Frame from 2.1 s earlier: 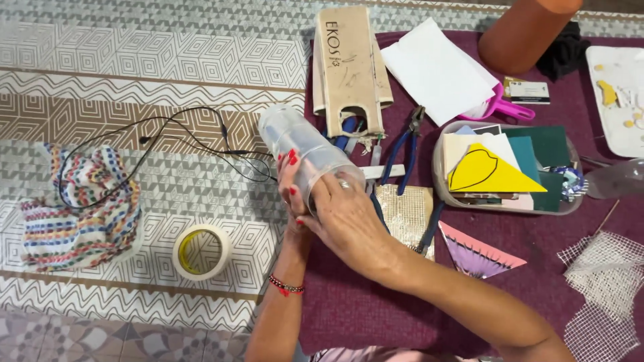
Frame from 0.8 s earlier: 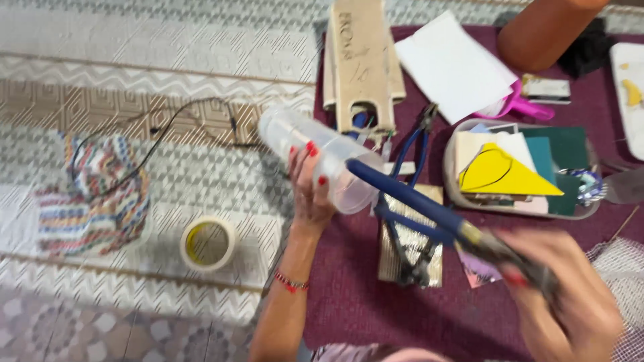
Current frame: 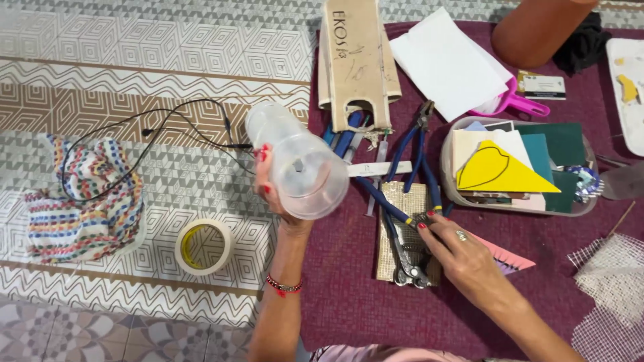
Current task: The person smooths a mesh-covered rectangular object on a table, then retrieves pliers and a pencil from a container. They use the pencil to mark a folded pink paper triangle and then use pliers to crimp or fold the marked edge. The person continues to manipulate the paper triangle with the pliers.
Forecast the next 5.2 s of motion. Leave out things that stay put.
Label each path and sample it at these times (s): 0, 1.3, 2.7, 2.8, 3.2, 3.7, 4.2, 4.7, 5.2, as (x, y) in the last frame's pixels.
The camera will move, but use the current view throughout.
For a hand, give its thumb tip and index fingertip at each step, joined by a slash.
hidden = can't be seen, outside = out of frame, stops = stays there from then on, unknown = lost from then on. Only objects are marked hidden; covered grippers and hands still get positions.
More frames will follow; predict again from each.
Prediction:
tall clear plastic container: (297, 161) (307, 161) (257, 119) (260, 123) (286, 146) (301, 161) (289, 204) (381, 238) (348, 283)
dark blue-handled wheeled nippers: (406, 259) (406, 259) (418, 273) (424, 272) (444, 264) (547, 176) (465, 201) (459, 246) (438, 307)
left hand: (328, 161)/(266, 188) (338, 213)/(349, 219) (307, 122)/(201, 132) (309, 130)/(206, 136) (333, 150)/(233, 153) (346, 171)/(310, 177) (338, 187)/(272, 233) (405, 254)/(340, 245) (348, 341)/(331, 313)
right hand: (445, 249)/(422, 229) (364, 204)/(330, 167) (425, 291)/(411, 272) (436, 301)/(423, 273) (454, 265)/(434, 249) (577, 144)/(636, 93) (450, 157)/(426, 151) (413, 198)/(400, 189) (406, 296)/(376, 272)

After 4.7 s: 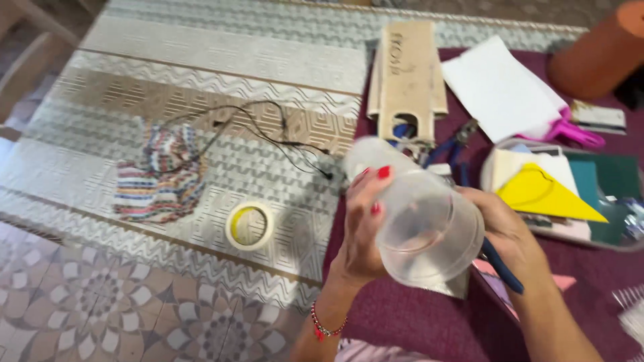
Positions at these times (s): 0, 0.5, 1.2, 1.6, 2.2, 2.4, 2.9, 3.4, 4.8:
tall clear plastic container: (413, 211) (374, 267) (349, 186) (367, 199) (359, 169) (350, 165) (344, 158) (346, 160) (364, 189)
dark blue-handled wheeled nippers: (488, 251) (459, 302) (472, 258) (461, 217) (365, 163) (350, 162) (383, 137) (350, 156) (371, 191)
small blue-handled pliers: (451, 148) (451, 148) (451, 148) (451, 148) (451, 148) (451, 148) (451, 148) (451, 148) (510, 69)
left hand: (433, 234)/(377, 205) (369, 318)/(356, 289) (380, 210)/(400, 207) (401, 197)/(394, 189) (383, 170)/(325, 167) (373, 169)/(311, 164) (375, 180)/(307, 156) (383, 172)/(307, 145) (393, 196)/(347, 194)
right hand: (447, 202)/(435, 192) (430, 288)/(403, 265) (430, 235)/(416, 240) (416, 212)/(409, 214) (326, 70)/(347, 97) (384, 179)/(328, 64) (385, 213)/(378, 36) (390, 157)/(374, 81) (486, 102)/(503, 65)

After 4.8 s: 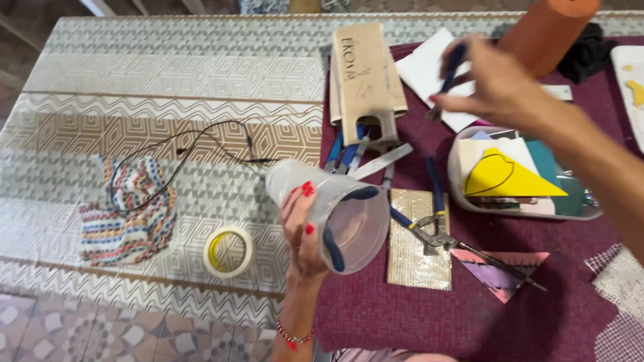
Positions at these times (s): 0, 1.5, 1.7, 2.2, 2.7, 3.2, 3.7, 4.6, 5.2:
tall clear plastic container: (329, 211) (267, 93) (266, 90) (266, 98) stops
blue tile nippers with yellow bands: (427, 220) (427, 220) (425, 219) (425, 224) (456, 211) (507, 270) (587, 265) (588, 266) (545, 232)
dark blue-handled wheeled nippers: (335, 213) (265, 97) (263, 92) (270, 108) stops
plastic tub of colored tile pieces: (523, 173) (523, 173) (523, 173) (523, 173) (523, 173) (523, 173) (525, 172) (525, 131) (518, 137)
left hand: (360, 213)/(307, 225) (294, 87)/(224, 76) (298, 88)/(225, 78) (369, 169)/(346, 155) (386, 230)/(397, 220) (390, 221)/(395, 213) (519, 221)/(551, 174) (525, 179)/(552, 130) (457, 236)/(431, 185)
right hand: (435, 108)/(445, 70) (440, 226)/(435, 210) (427, 242)/(437, 216) (420, 252)/(447, 224) (470, 232)/(481, 211) (556, 284)/(533, 270) (607, 296)/(584, 267) (602, 291)/(588, 272) (579, 263)/(568, 251)

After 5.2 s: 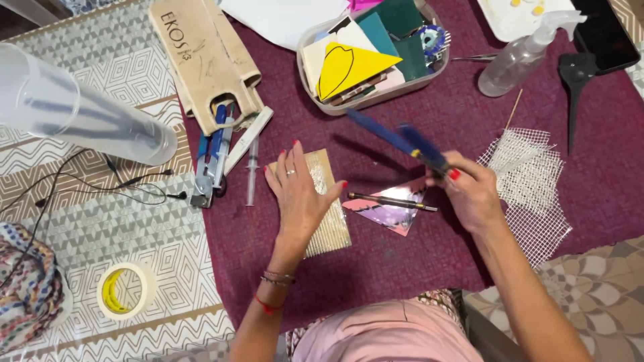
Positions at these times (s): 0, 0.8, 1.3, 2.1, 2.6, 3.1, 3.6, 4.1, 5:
blue tile nippers with yellow bands: (421, 151) (345, 136) (336, 134) stops
pencil-shaped metal glass cutter: (392, 201) (392, 201) (392, 201) (423, 185) (469, 217) (466, 211) (458, 200) (444, 214) (393, 175)
mesh-covered cardboard rectangle: (314, 203) (296, 228) (295, 233) (287, 232) stops
pink and purple triangular piece: (393, 206) (393, 206) (393, 206) (393, 206) (393, 206) (398, 200) (399, 201) (390, 201) (373, 208)
left hand: (343, 185)/(297, 143) (318, 208)/(279, 171) (320, 217)/(276, 172) outside/(425, 344) (368, 241)/(362, 216) (423, 242)/(394, 196) (420, 240)/(402, 199) (392, 247)/(397, 226) (365, 232)/(366, 216)
right hand: (451, 172)/(441, 163) (360, 145)/(355, 137) (362, 145)/(357, 130) (426, 201)/(429, 188) (427, 202)/(446, 204) (451, 179)/(460, 175) (443, 176)/(450, 169) (436, 192)/(420, 196) (421, 150)/(390, 178)

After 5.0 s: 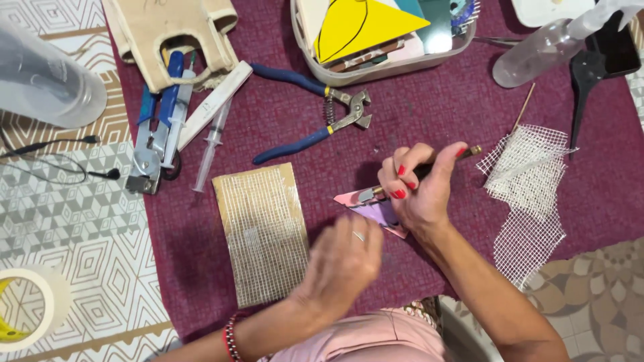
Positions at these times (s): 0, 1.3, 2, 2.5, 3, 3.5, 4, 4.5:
pencil-shaped metal glass cutter: (418, 173) (412, 191) (399, 194) (397, 196) (402, 194) (399, 195) (393, 197) (391, 194)
pink and purple triangular piece: (376, 208) (367, 198) stops
left hand: (364, 237)/(368, 219) (389, 256)/(382, 231) (383, 258)/(381, 235) (378, 257)/(380, 235) stops
right hand: (456, 144)/(409, 176) (412, 171)/(402, 203) (396, 177)/(391, 207) (392, 177)/(390, 206) (401, 174)/(391, 204) (394, 174)/(387, 204) (382, 180)/(382, 205) (375, 178)/(380, 203)

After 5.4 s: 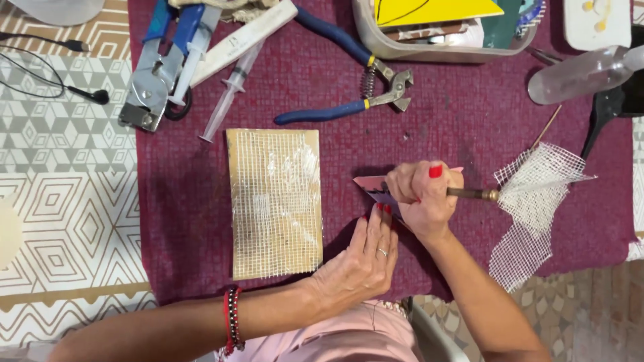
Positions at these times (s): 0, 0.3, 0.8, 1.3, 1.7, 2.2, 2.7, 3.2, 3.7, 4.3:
pencil-shaped metal glass cutter: (441, 191) (448, 194) (461, 211) (472, 236) (476, 246) (523, 277) (532, 218) (526, 207) (529, 205) (490, 202)
pink and purple triangular piece: (392, 191) (392, 191) (392, 191) (392, 191) (392, 191) (392, 191) (441, 193) (434, 192) (418, 193) (418, 193)
left hand: (388, 250)/(395, 228) (389, 250)/(393, 227) (390, 251)/(395, 225) (390, 251)/(395, 225) (389, 250)/(396, 224) (388, 251)/(398, 225) (381, 207)/(391, 187) (376, 200)/(381, 177) (367, 202)/(383, 162) (369, 201)/(389, 169)
right hand: (430, 167)/(422, 197) (442, 176)/(431, 202) (458, 190)/(443, 217) (467, 211)/(452, 237) (479, 224)/(459, 246) (551, 257)/(510, 281) (559, 196)/(522, 219) (551, 184)/(515, 207) (550, 182)/(504, 207) (507, 172)/(469, 206)

